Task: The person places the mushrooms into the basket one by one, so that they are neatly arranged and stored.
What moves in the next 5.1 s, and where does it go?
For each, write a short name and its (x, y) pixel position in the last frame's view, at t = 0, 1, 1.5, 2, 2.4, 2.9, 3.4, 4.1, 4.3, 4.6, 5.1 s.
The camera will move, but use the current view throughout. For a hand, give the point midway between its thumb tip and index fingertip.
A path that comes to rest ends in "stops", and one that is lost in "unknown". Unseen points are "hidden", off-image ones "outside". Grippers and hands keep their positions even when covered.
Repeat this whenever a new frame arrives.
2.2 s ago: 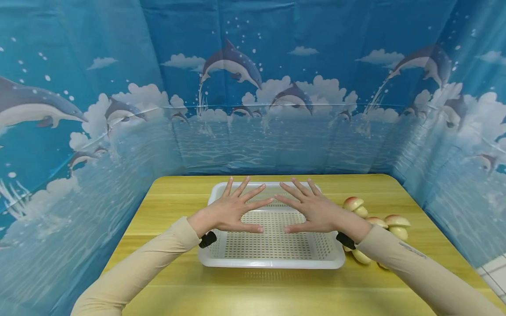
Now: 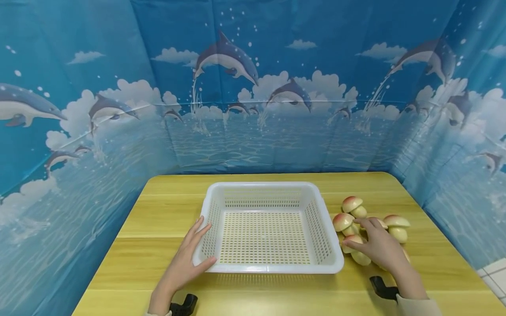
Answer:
red-capped cream toy mushroom: (357, 251) (352, 248) (353, 248) (353, 249) (354, 248) (354, 242) (353, 232) (351, 215) (349, 209) (345, 203) (329, 196)
right hand: (356, 231) (354, 245) (354, 244) (355, 245) (356, 244) (358, 238) (358, 228) (356, 212) (354, 207) (350, 201) (333, 194)

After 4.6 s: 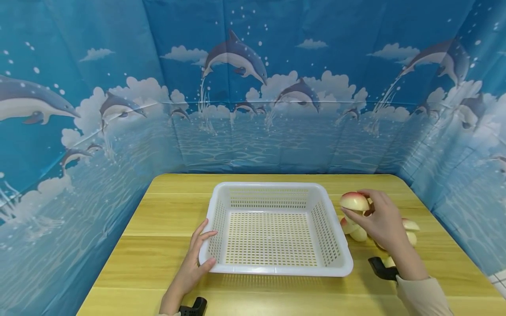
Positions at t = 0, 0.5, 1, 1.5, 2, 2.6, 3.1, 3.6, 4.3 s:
red-capped cream toy mushroom: (354, 205) (338, 198) (314, 191) (289, 184) (272, 182) (257, 186) (249, 196) (243, 206) (242, 214)
right hand: (358, 203) (341, 196) (317, 189) (293, 183) (276, 181) (261, 185) (252, 195) (245, 205) (244, 212)

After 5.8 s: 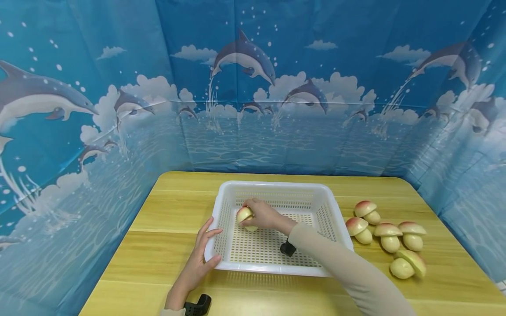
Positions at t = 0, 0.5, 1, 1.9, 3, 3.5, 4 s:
right hand: (249, 217) (249, 216) (249, 215) (250, 211) (263, 191) (278, 185) (300, 181)

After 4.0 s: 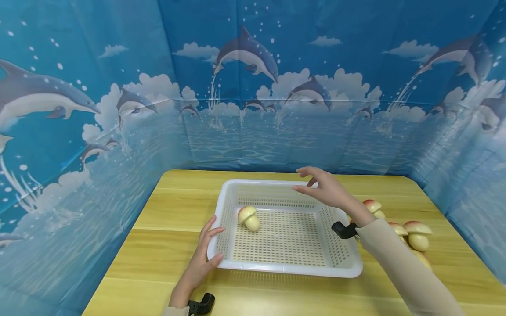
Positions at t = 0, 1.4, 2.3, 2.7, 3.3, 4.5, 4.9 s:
right hand: (303, 180) (353, 191) (363, 211) (364, 217) (363, 223) stops

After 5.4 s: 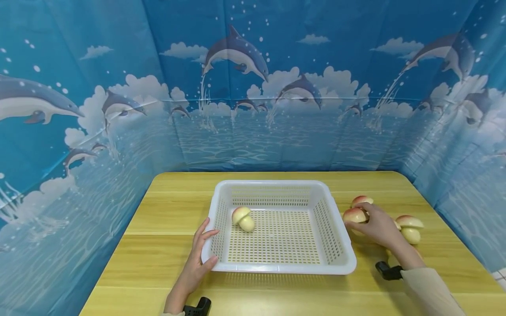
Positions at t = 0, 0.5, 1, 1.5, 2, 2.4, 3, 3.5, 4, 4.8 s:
red-capped cream toy mushroom: (356, 220) (358, 213) (361, 209) (363, 203) (360, 199) (356, 196) (347, 192) (332, 187) (320, 182) (305, 181)
right hand: (358, 214) (359, 208) (365, 202) (368, 197) (366, 192) (361, 190) (350, 187) (336, 182) (322, 178) (307, 176)

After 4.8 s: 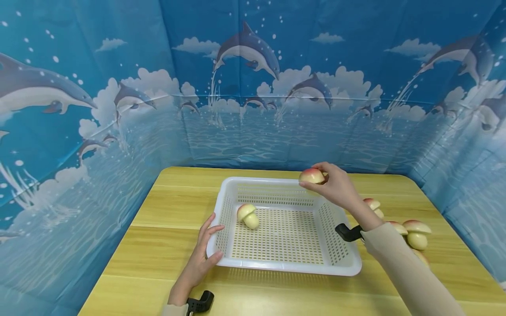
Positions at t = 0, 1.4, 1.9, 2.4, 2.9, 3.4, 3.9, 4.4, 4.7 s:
red-capped cream toy mushroom: (312, 181) (283, 194) (281, 199) (279, 204) (277, 208) stops
right hand: (314, 177) (284, 192) (282, 196) (279, 202) (277, 207) stops

